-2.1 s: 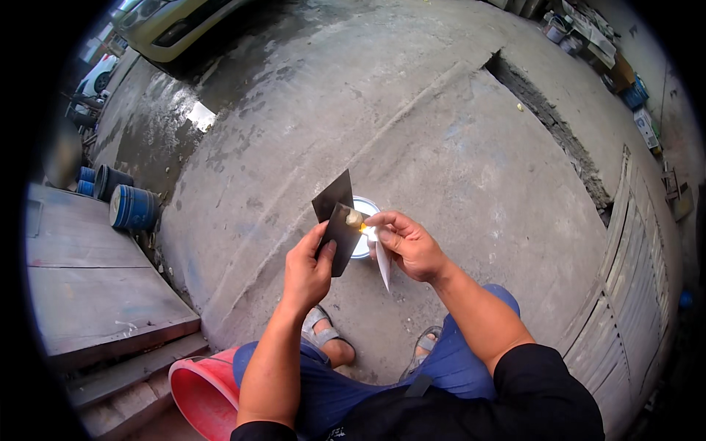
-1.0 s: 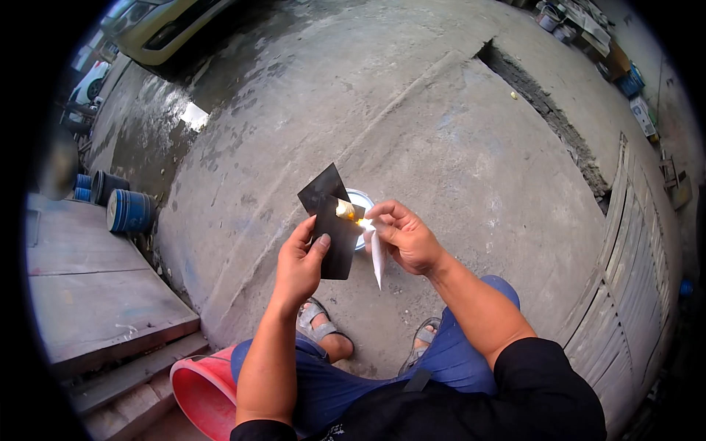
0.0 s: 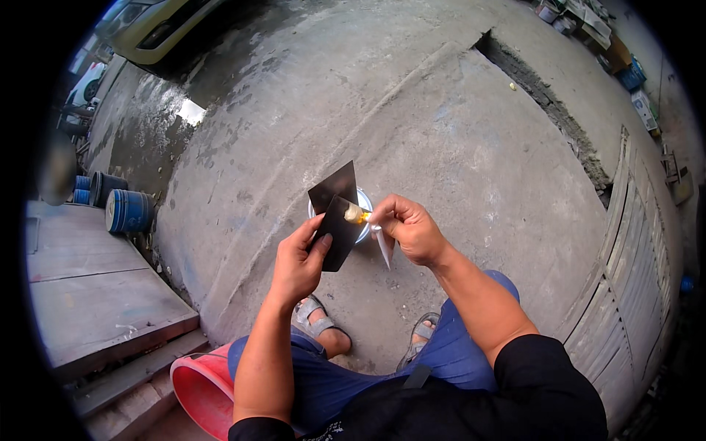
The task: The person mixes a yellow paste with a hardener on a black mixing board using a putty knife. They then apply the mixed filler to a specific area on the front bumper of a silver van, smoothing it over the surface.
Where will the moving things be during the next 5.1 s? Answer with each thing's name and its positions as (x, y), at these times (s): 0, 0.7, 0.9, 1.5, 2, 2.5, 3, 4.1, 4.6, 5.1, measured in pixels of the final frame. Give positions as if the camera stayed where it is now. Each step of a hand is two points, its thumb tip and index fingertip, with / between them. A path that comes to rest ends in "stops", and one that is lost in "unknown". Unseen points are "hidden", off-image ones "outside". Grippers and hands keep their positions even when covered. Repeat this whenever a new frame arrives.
black rectangular mixing board: (339, 234) (343, 234) (343, 234) (344, 236) (344, 234) (339, 234) (341, 237) (255, 237) (253, 303) (68, 347)
dark steel putty scraper: (333, 189) (339, 190) (339, 189) (341, 190) (340, 189) (331, 186) (334, 188) (230, 197) (231, 267) (51, 265)
white hardener tube with yellow tip: (384, 238) (388, 239) (391, 238) (389, 236) (391, 236) (390, 229) (395, 220) (331, 223) (343, 219) (343, 219)
left hand: (328, 237)/(330, 217) (333, 239)/(335, 218) (333, 239)/(335, 217) (333, 239)/(336, 218) (333, 239)/(336, 218) (328, 237)/(331, 212) (330, 239)/(333, 216) (243, 239)/(239, 218) (243, 306)/(240, 286) (61, 349)/(66, 304)
right hand: (376, 217)/(373, 222) (381, 220)/(378, 225) (384, 218)/(378, 223) (390, 226)/(381, 234) (387, 220)/(377, 229) (388, 219)/(380, 205) (399, 207)/(392, 195) (336, 232)/(335, 229) (424, 327)/(433, 319) (388, 350)/(415, 353)

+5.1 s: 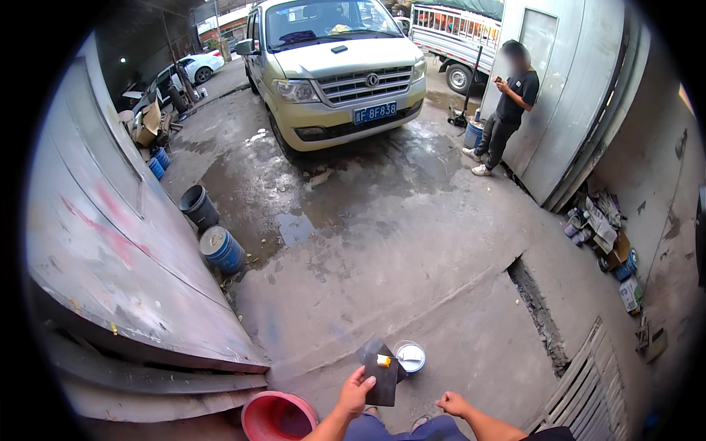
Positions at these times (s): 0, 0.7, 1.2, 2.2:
black rectangular mixing board: (381, 379) (426, 378) (420, 408) (414, 368)
dark steel putty scraper: (374, 353) (418, 338) (415, 368) (435, 412)
left hand: (373, 379)/(372, 366) (419, 379)/(416, 356) (412, 409)/(410, 385) outside
right hand: (436, 403)/(441, 407) (455, 366)/(451, 364) (462, 370)/(444, 371) (436, 393)/(432, 393)

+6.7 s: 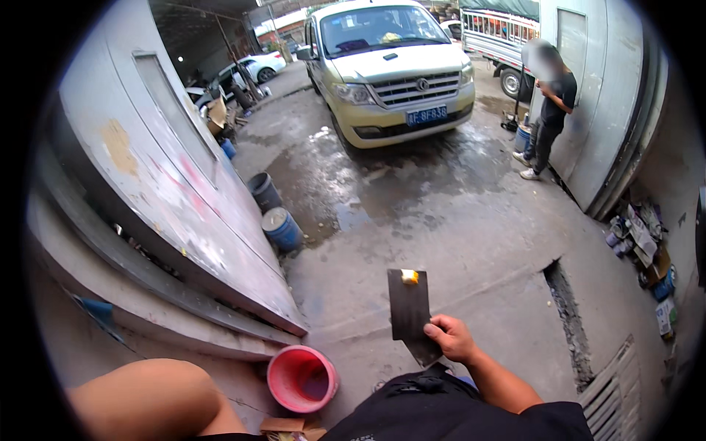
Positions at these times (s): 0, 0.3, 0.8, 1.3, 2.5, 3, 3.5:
black rectangular mixing board: (409, 304) (411, 300) (417, 314) (414, 299) (376, 304) (389, 321) (401, 336)
dark steel putty scraper: (424, 347) (425, 344) (429, 358) (427, 345) (419, 329) (433, 311) (423, 306)
right hand: (425, 328)/(424, 331) (428, 325)/(427, 327) (432, 335)/(434, 339) (431, 323)/(428, 325) (429, 329)/(427, 298) (447, 312)/(442, 280) (454, 320)/(427, 313)

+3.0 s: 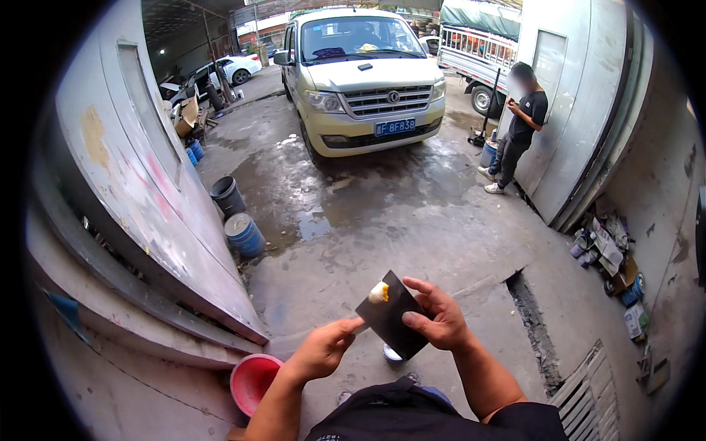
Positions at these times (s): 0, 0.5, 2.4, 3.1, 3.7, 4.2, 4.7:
black rectangular mixing board: (349, 325) (362, 341) (362, 307) (361, 335) (345, 309) (353, 333) (349, 324)
dark steel putty scraper: (394, 315) (384, 311) (391, 329) (385, 298) (372, 301) (389, 295) (396, 316)
left hand: (348, 337)/(359, 315) (348, 341)/(353, 315) (350, 325)/(362, 304) (331, 324)/(364, 313) (328, 312)/(345, 293) (321, 323)/(362, 314) (354, 325)/(367, 302)
right hand: (408, 317)/(403, 284) (416, 325)/(388, 316) (400, 329)/(393, 305) (413, 314)/(387, 301) (395, 324)/(372, 310) (421, 312)/(398, 306) (408, 310)/(397, 284)

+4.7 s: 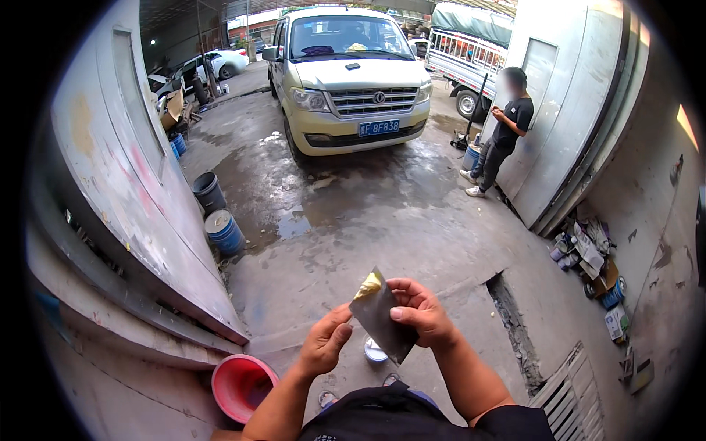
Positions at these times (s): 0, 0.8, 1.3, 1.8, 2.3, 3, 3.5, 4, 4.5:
black rectangular mixing board: (336, 325) (329, 311) (328, 310) (348, 331) (349, 345) (346, 325) (334, 316) (340, 329) (345, 341)
dark steel putty scraper: (384, 316) (391, 339) (388, 338) (389, 304) (380, 313) (394, 331) (379, 326) (390, 309) (377, 312)
left hand: (341, 326)/(354, 303) (314, 312)/(323, 290) (321, 319)/(316, 289) (337, 327)/(354, 314) (320, 330)/(351, 323) (335, 327)/(336, 304) (330, 326)/(327, 297) (348, 334)/(358, 317) (333, 338)/(339, 316)
right hand: (397, 311)/(385, 284) (406, 330)/(393, 305) (402, 333)/(393, 309) (407, 308)/(397, 282) (408, 329)/(382, 326) (404, 325)/(387, 302) (392, 327)/(384, 304) (406, 312)/(398, 285) (409, 327)/(386, 320)

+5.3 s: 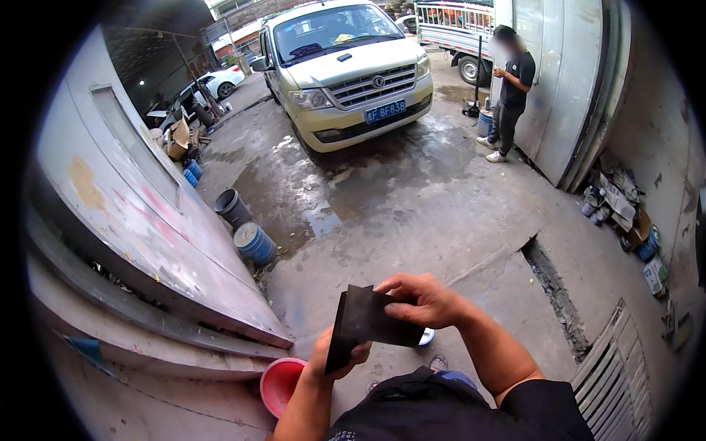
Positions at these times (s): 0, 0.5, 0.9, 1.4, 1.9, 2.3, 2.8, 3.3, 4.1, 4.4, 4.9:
black rectangular mixing board: (338, 333) (347, 332) (344, 330) (361, 322) (352, 308) (361, 310) (362, 325) (356, 302) (364, 330) (353, 308) (357, 316)
dark steel putty scraper: (382, 318) (385, 314) (413, 308) (428, 332) (414, 316) (399, 303) (380, 297) (369, 291) (381, 292) (424, 283) (399, 286)
left hand: (347, 326)/(364, 327) (359, 334)/(370, 327) (336, 321)/(371, 306) (356, 325)/(344, 292) (345, 320)/(339, 292) (360, 324)/(367, 300) (351, 324)/(354, 297) (359, 315)/(350, 284) (347, 342)/(361, 304) (343, 326)/(339, 286) (340, 316)/(363, 298)
right hand: (393, 307)/(382, 290) (398, 317)/(380, 305) (424, 297)/(411, 282) (432, 321)/(410, 308) (425, 311)/(416, 287) (408, 300)/(400, 274) (415, 313)/(385, 311) (394, 309)/(373, 295) (418, 304)/(386, 306) (438, 297)/(428, 273) (421, 298)/(401, 272)

